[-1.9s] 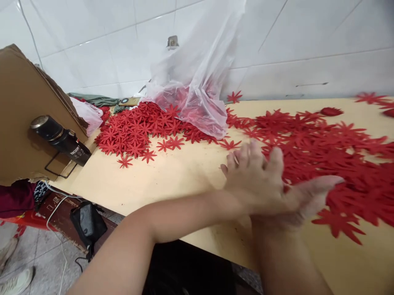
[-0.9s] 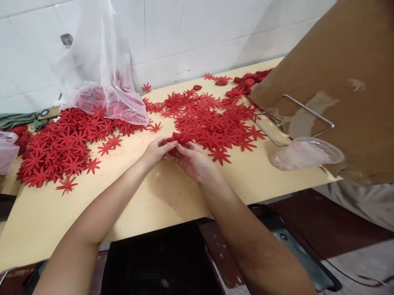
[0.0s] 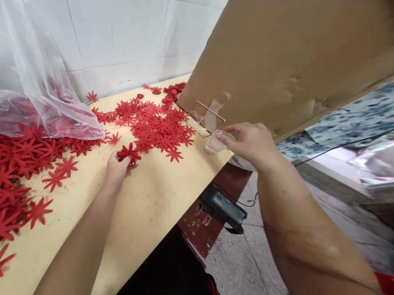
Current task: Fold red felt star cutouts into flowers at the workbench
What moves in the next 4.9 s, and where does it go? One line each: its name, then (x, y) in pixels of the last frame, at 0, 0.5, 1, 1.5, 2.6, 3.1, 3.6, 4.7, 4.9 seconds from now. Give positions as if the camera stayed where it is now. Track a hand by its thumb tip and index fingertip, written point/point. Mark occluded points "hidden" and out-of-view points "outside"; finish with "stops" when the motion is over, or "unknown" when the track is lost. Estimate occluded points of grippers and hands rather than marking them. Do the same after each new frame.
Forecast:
stack of red felt star cutouts: (129, 155) (129, 155) (127, 159) (142, 162) (143, 166) (140, 165) (142, 166) (144, 161) (145, 162)
left hand: (132, 155)/(127, 152) (131, 154)/(127, 153) (125, 152)/(133, 156) (142, 159)/(142, 162) (144, 159)/(141, 162) (143, 161)/(142, 158) (145, 160)/(142, 162) (152, 159)/(148, 158) (151, 156)/(147, 160)

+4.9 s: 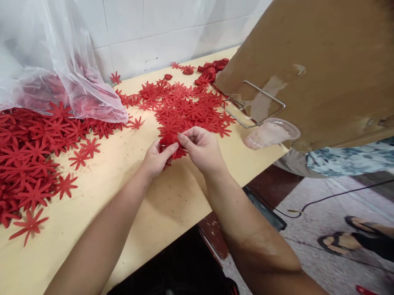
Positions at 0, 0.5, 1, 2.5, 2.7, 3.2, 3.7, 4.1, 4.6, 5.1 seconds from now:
stack of red felt star cutouts: (171, 148) (159, 147) (164, 153) (163, 154) (161, 157) (167, 155) (168, 156) (161, 154) (160, 152) (157, 151)
red felt star cutout: hidden hidden hidden (194, 140) (190, 143) (185, 146) (190, 153) (179, 149) (180, 149) (187, 147)
left hand: (178, 142)/(172, 146) (160, 139)/(156, 143) (176, 148)/(171, 144) (168, 146)/(167, 145) (169, 144)/(169, 145) (182, 154)/(175, 153) (186, 151)/(179, 146) (174, 143)/(167, 146) (161, 139)/(157, 143) (161, 144)/(160, 139)
right hand: (176, 133)/(182, 140) (201, 123)/(209, 130) (176, 139)/(180, 143) (195, 136)/(200, 132) (190, 144)/(191, 136) (181, 148)/(178, 148) (184, 143)/(184, 157) (178, 155)/(175, 156) (176, 150)/(176, 151) (182, 146)/(184, 149)

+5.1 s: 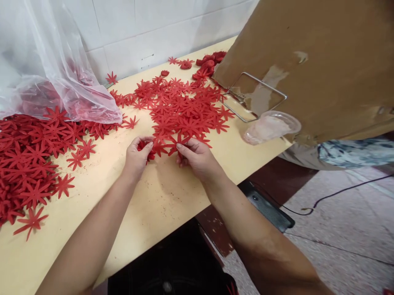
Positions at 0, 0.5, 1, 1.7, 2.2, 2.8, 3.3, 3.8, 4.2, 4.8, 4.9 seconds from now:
stack of red felt star cutouts: (150, 150) (154, 148) (155, 152) (145, 153) (163, 154) (160, 149) (169, 149) (164, 147) (167, 149) (163, 151) (163, 151)
red felt star cutout: (179, 146) (181, 146) (170, 151) (182, 143) (184, 144) (188, 135) hidden hidden hidden hidden hidden
left hand: (154, 143)/(153, 138) (157, 147)/(158, 135) (167, 146)/(162, 150) (151, 142)/(143, 145) (166, 143)/(168, 150) (164, 143)/(157, 149) (177, 133)/(168, 144) (161, 131)/(161, 140) (172, 141)/(168, 138) (164, 145)/(159, 139) (166, 148)/(158, 138)
right hand: (172, 145)/(176, 148) (179, 140)/(187, 153) (171, 156)/(166, 155) (180, 146)/(182, 145) (179, 148)/(179, 148) (183, 140)/(185, 142) (175, 139)/(171, 129) (180, 118)/(184, 105) (173, 133)/(167, 132) (182, 116)/(190, 129) (182, 115)/(189, 125)

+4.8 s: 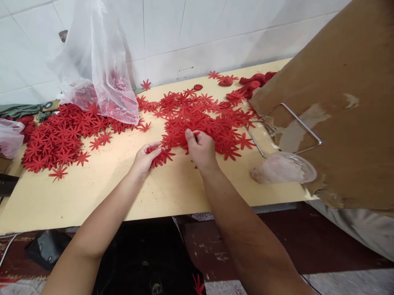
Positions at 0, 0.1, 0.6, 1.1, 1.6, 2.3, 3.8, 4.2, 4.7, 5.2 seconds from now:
stack of red felt star cutouts: (160, 155) (160, 155) (154, 156) (153, 153) (153, 154) (154, 157) (147, 155) (153, 156) (157, 152) (155, 153)
left hand: (162, 150)/(160, 144) (163, 153)/(160, 143) (159, 148)/(152, 146) (158, 148)/(154, 147) (155, 147)/(153, 155) (160, 152)/(157, 155) (151, 145)/(148, 150) (158, 150)/(153, 150) (163, 150)/(161, 150) (155, 142)/(151, 149)
right hand: (186, 131)/(190, 144) (187, 130)/(190, 140) (157, 146)/(160, 138) (159, 147)/(161, 146) (153, 145)/(158, 146) (164, 140)/(170, 147) (173, 135)/(178, 145) (176, 134)/(177, 139) (159, 149)/(157, 152) (179, 145)/(181, 145)

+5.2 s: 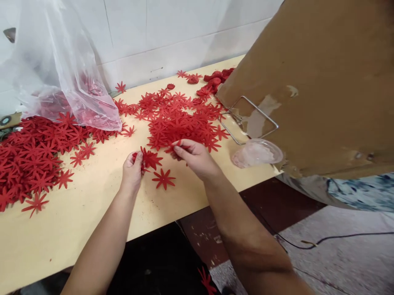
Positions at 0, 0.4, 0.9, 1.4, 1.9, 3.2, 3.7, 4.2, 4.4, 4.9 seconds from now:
stack of red felt star cutouts: (146, 161) (146, 161) (141, 162) (142, 164) (143, 164) (143, 161) (136, 160) (139, 167) (138, 166) (137, 163)
left hand: (144, 149)/(141, 156) (146, 151)/(143, 157) (144, 151)/(141, 160) (141, 149)/(142, 161) (144, 151)/(144, 160) (153, 158)/(146, 155) (138, 152)/(135, 156) (144, 154)/(146, 153) (142, 153)/(143, 152) (139, 149)/(140, 154)
right hand: (169, 149)/(170, 149) (175, 129)/(181, 131) (144, 156)/(147, 151) (144, 155)/(151, 159) (148, 154)/(152, 158) (149, 154)/(154, 156) (163, 140)/(167, 143) (143, 154)/(143, 142) (149, 149)/(149, 148) (157, 162)/(157, 160)

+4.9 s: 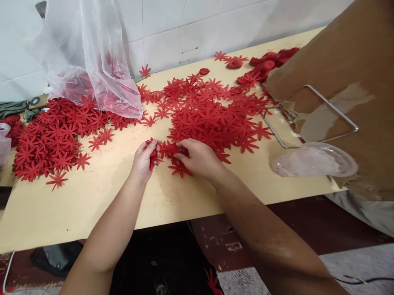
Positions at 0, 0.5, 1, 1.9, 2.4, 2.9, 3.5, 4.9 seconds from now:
stack of red felt star cutouts: (155, 153) (163, 150) (162, 148) (161, 149) (161, 148) (162, 148) (160, 150) (157, 149)
left hand: (159, 138)/(159, 143) (178, 151)/(172, 144) (172, 149)/(166, 146) (172, 146)/(165, 146) (164, 142)/(161, 146) (169, 144)/(163, 146) (171, 142)/(166, 148) (165, 140)/(164, 148)
right hand: (175, 154)/(175, 153) (181, 135)/(180, 138) (171, 142)/(172, 142) (168, 139)/(176, 146) (169, 153)/(178, 154) (172, 141)/(173, 133) (170, 134)/(182, 144) (159, 150)/(162, 147)

